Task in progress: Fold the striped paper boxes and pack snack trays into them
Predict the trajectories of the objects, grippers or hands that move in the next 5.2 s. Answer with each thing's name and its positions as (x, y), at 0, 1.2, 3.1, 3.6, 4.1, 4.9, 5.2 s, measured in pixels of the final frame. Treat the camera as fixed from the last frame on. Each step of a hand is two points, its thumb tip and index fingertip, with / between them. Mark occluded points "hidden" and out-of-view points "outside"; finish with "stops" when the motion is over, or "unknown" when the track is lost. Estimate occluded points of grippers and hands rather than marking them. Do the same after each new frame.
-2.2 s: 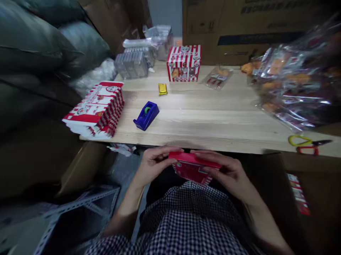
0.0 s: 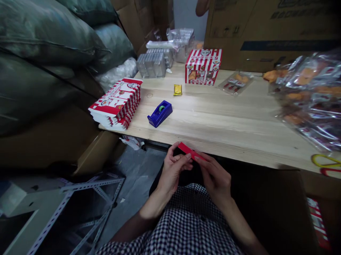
red and white striped paper box: (191, 153) (197, 176) (198, 129) (199, 129) (185, 132) (201, 126) (200, 131)
clear wrapped snack tray: hidden hidden hidden (241, 113) (221, 111) (151, 116) (148, 141)
left hand: (190, 155)/(180, 143) (190, 155)/(197, 150) (178, 134)/(181, 126) (185, 134)/(189, 129) (192, 143)/(190, 128) (148, 132)/(145, 124) (141, 147)/(137, 143)
right hand: (202, 167)/(194, 158) (208, 163)/(200, 150) unknown

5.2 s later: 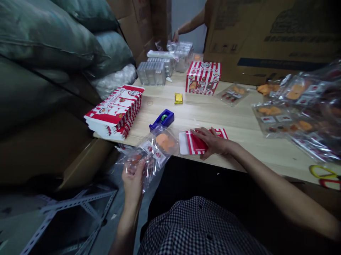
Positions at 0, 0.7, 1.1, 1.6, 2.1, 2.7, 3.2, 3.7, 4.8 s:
red and white striped paper box: (204, 141) (205, 146) (206, 148) (200, 146) (209, 154) (203, 190) (204, 193) (204, 191) (206, 191)
clear wrapped snack tray: (150, 152) (166, 154) (174, 151) (171, 139) (197, 137) (209, 163) (211, 166) (202, 166) (207, 164)
left hand: (144, 160)/(138, 155) (161, 154)/(161, 150) (178, 149)/(176, 146) (165, 140)/(165, 132) (193, 145)/(200, 137) (204, 161)/(207, 163) (207, 169)/(209, 171) (194, 171)/(196, 165) (192, 167)/(192, 161)
right hand: (202, 158)/(189, 132) (201, 164)/(189, 134) (199, 163)/(188, 136) (189, 160)/(188, 129) (191, 164)/(221, 133) (216, 185)/(223, 166) (220, 176)/(222, 160) (216, 178)/(215, 169) (218, 175)/(218, 172)

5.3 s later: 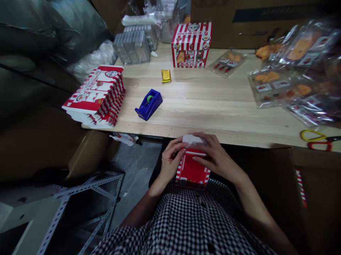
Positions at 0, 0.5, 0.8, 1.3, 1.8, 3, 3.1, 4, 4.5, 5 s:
left hand: (184, 150)/(188, 145) (178, 145)/(180, 143) (178, 148)/(180, 143) (181, 143)/(184, 146) (183, 146)/(188, 137) (186, 147)/(191, 144) (186, 146)/(192, 144) (191, 144)/(192, 142) (190, 145)/(192, 143) (188, 147)/(193, 146)
right hand: (195, 158)/(188, 149) (209, 151)/(208, 142) (206, 149)/(204, 149) (206, 145)/(207, 147) (206, 147)/(202, 140) (205, 148)/(197, 144) (206, 145)/(197, 144) (201, 145)/(196, 141) (204, 145)/(199, 142) (207, 148)/(201, 145)

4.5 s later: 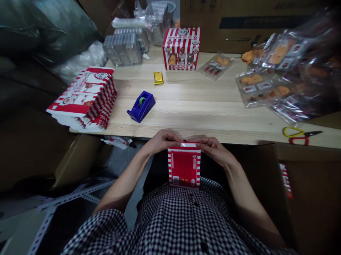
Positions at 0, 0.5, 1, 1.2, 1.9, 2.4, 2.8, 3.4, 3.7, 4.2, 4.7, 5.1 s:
red and white striped paper box: (184, 166) (184, 166) (182, 165) (182, 165) (184, 165) (184, 166) (184, 165) (185, 168) (183, 165) (183, 164) (183, 165) (187, 155)
left hand: (182, 145)/(184, 143) (180, 147)/(185, 146) (189, 143)/(190, 142) (188, 144)/(190, 143) (176, 148)/(181, 139) (176, 146)/(179, 142) (177, 145)/(179, 143) (174, 152)/(179, 146) (170, 155)/(174, 151) (170, 149)/(174, 147) (172, 148)/(176, 146) (134, 109)/(131, 111)
right hand: (196, 145)/(191, 142) (198, 147)/(193, 144) (193, 143)/(191, 141) (193, 149)/(191, 139) (200, 150)/(197, 144) (200, 152)/(198, 146) (189, 150)/(184, 144) (190, 149)/(185, 147) (197, 157)/(192, 151) (195, 152)/(190, 150) (192, 152)/(187, 147) (199, 148)/(196, 142)

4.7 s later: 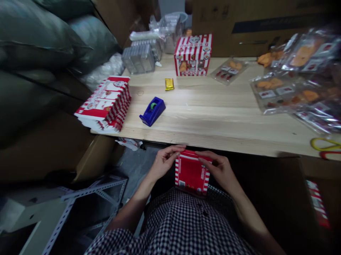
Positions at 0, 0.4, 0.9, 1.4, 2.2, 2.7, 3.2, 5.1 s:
red and white striped paper box: (192, 172) (196, 163) (195, 169) (191, 162) (193, 157) (196, 167) (205, 173) hidden
left hand: (181, 154)/(186, 152) (147, 115)/(144, 116) (148, 112)/(145, 115) (143, 124)/(141, 126) (189, 157)/(182, 147) (190, 165)/(190, 149) (186, 177)/(192, 166) (155, 137)/(156, 135)
right hand: (201, 160)/(197, 155) (209, 157)/(206, 150) (208, 164)/(204, 156) (206, 159)/(204, 151) (201, 168)/(193, 161) (202, 166)/(203, 153) (221, 180)/(234, 153) unknown

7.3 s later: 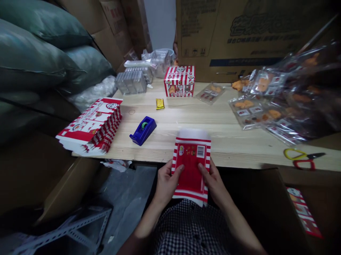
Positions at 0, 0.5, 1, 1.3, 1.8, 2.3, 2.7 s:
red and white striped paper box: (191, 167) (187, 181) (190, 181) (188, 192) (186, 192) (185, 195) (185, 200)
left hand: (184, 167)/(185, 161) (171, 160)/(170, 150) (174, 162)/(171, 150) (175, 165)/(176, 159) (174, 160)/(174, 160) (173, 163)/(175, 158) (174, 167)/(176, 166)
right hand: (201, 163)/(200, 152) (196, 174)/(201, 155) (208, 165)/(209, 150) (205, 166)/(203, 162) (198, 162)/(198, 163) (196, 162)/(194, 160) (195, 168)/(191, 164)

